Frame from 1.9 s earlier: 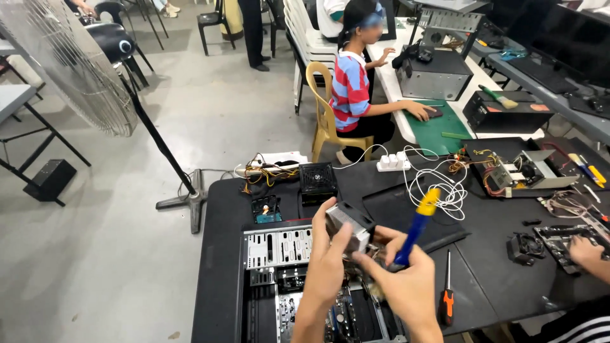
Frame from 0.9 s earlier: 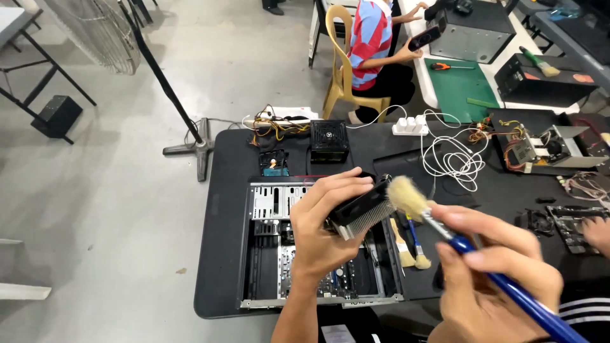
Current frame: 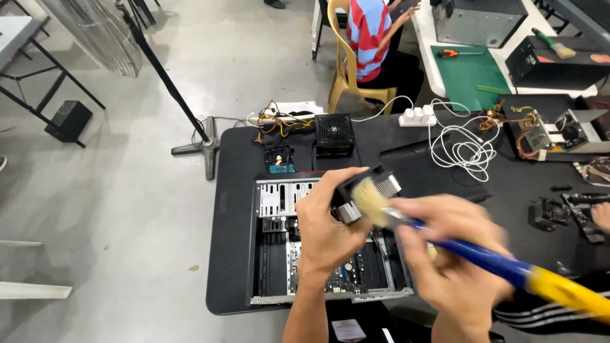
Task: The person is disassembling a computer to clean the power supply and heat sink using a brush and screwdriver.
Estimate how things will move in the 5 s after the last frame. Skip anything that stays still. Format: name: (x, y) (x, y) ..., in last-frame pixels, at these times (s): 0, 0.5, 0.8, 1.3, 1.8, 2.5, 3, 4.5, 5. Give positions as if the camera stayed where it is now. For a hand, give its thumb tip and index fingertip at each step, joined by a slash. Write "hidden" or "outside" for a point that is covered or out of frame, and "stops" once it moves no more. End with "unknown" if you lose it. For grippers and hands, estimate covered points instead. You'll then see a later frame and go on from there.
CPU heat sink with black fan: (367, 193) (359, 195) (366, 195) (368, 195) (353, 194) (356, 193) (352, 194) (348, 172) (331, 179)
brush with blue and yellow handle: (477, 255) (490, 262) (496, 259) (493, 259) (482, 273) (527, 258) (511, 259) (446, 277) (459, 233)
left hand: (364, 209)/(362, 174) (382, 208)/(354, 167) (386, 209)/(358, 166) (388, 207)/(366, 178) (376, 200)/(350, 181) (375, 206)/(338, 179) (366, 210)/(330, 185) (338, 186)/(321, 179) (329, 197)/(306, 192)
right hand: (420, 239)/(444, 247) (447, 242)/(487, 255) (437, 231)/(472, 240) (423, 237)/(446, 245) (416, 253)/(436, 255) (471, 244)/(494, 251) (462, 256)/(485, 268) (407, 249)/(401, 266) (417, 214)/(424, 226)

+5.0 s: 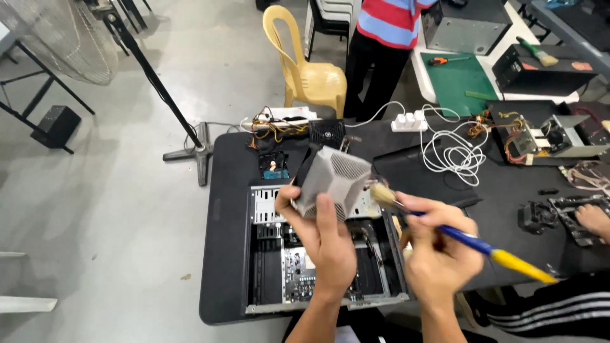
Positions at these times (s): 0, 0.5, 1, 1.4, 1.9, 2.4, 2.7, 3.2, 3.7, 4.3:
CPU heat sink with black fan: (331, 181) (321, 184) (360, 178) (366, 172) (332, 181) (320, 183) (267, 179) (276, 124) (305, 139) (332, 158)
brush with blue and yellow handle: (457, 234) (448, 231) (419, 202) (429, 192) (460, 256) (435, 260) (458, 222) (430, 228) (443, 228) (444, 225)
left hand: (329, 199)/(305, 194) (308, 202)/(287, 198) (337, 196)/(325, 184) (374, 198)/(353, 163) (327, 182)/(319, 169) (312, 182)/(299, 173) (256, 174)/(273, 158) (280, 127)/(272, 115) (300, 150)/(313, 137) (340, 165)/(334, 154)
right hand: (415, 216)/(423, 227) (401, 225)/(418, 228) (382, 213)/(386, 185) (382, 189)/(393, 166) (439, 230)/(395, 214) (409, 221)/(382, 220) (441, 206)/(420, 231) (418, 225)/(415, 250) (432, 224)/(426, 245) (435, 219)/(426, 238)

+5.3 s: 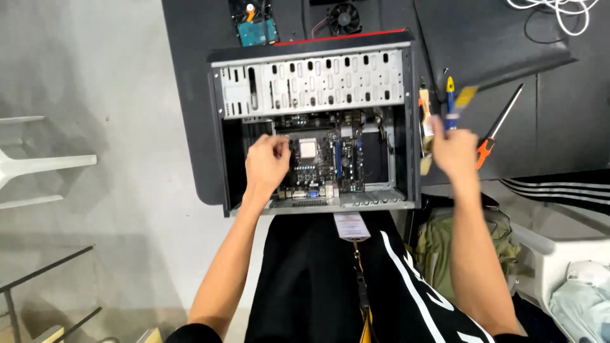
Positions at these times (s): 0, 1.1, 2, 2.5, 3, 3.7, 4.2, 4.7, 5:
brush with blue and yellow handle: (448, 124) hidden hidden (441, 153) hidden hidden hidden hidden hidden
large orange and black screwdriver: (494, 133) (494, 133) (489, 139) (564, 146) (355, 190) (375, 142) (363, 134) stops
left hand: (283, 144)/(286, 143) (288, 186)/(283, 186) (338, 227)/(336, 217) (359, 193)/(357, 189) (332, 171)/(344, 166) (358, 141)/(363, 140) (351, 139)/(355, 134) (352, 136)/(355, 132) (355, 135)/(357, 133)
right hand: (438, 120)/(439, 145) (385, 120)/(390, 116) (467, 160)/(487, 161) (560, 140)/(585, 140) (347, 198)/(363, 188) (366, 149)/(380, 145) (348, 142)/(363, 136) stops

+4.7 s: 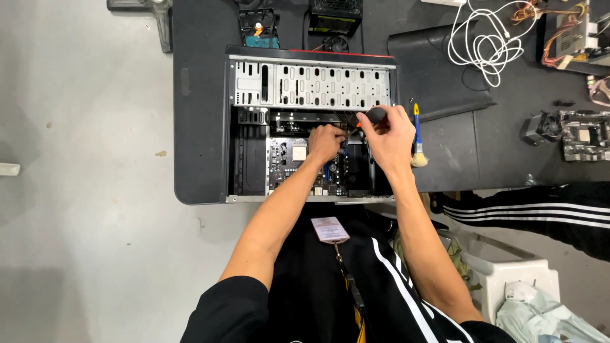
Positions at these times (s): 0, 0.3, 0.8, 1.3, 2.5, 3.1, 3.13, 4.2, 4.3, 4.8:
large orange and black screwdriver: (363, 122) (361, 121) (364, 120) (402, 113) hidden hidden hidden hidden hidden hidden
left hand: (343, 135)/(345, 133) (345, 136)/(347, 135) (345, 135)/(347, 135) (336, 133)/(339, 131) (272, 131)/(268, 131) (271, 133)/(264, 137) (271, 132)/(264, 136) (271, 132)/(265, 140) (271, 133)/(266, 141) (275, 130)/(269, 136)
right hand: (362, 114)/(374, 109) (361, 113)/(372, 109) (363, 111)/(375, 107) (424, 100)/(432, 99) (413, 103)/(416, 101) (324, 138)/(339, 141) (324, 138)/(338, 141) (324, 140)/(334, 143) (325, 139)/(333, 143) (330, 131)/(333, 130)

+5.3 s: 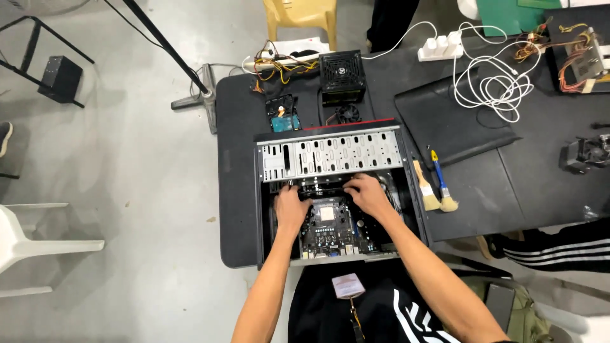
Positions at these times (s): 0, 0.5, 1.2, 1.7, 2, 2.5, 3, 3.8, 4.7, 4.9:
large orange and black screwdriver: hidden hidden hidden hidden hidden (421, 159) (418, 154) (459, 172) (480, 176) (471, 184)
green RAM stick: (324, 191) (327, 104) (301, 108) stops
left hand: (309, 200)/(299, 193) (282, 200)/(285, 198) (297, 223)/(296, 223) (309, 226)/(304, 224) (313, 249)/(309, 250) (310, 257)/(302, 258) (334, 211)/(331, 208) (320, 240)/(313, 241) stops
right hand: (347, 190)/(344, 190) (343, 126)/(345, 122) (307, 114)/(318, 115) (463, 185)/(461, 183) (426, 183)/(424, 182) (423, 172)/(424, 171) (423, 161)/(418, 157) (457, 189)/(461, 187) (463, 180)/(471, 180) (418, 182)/(422, 180)

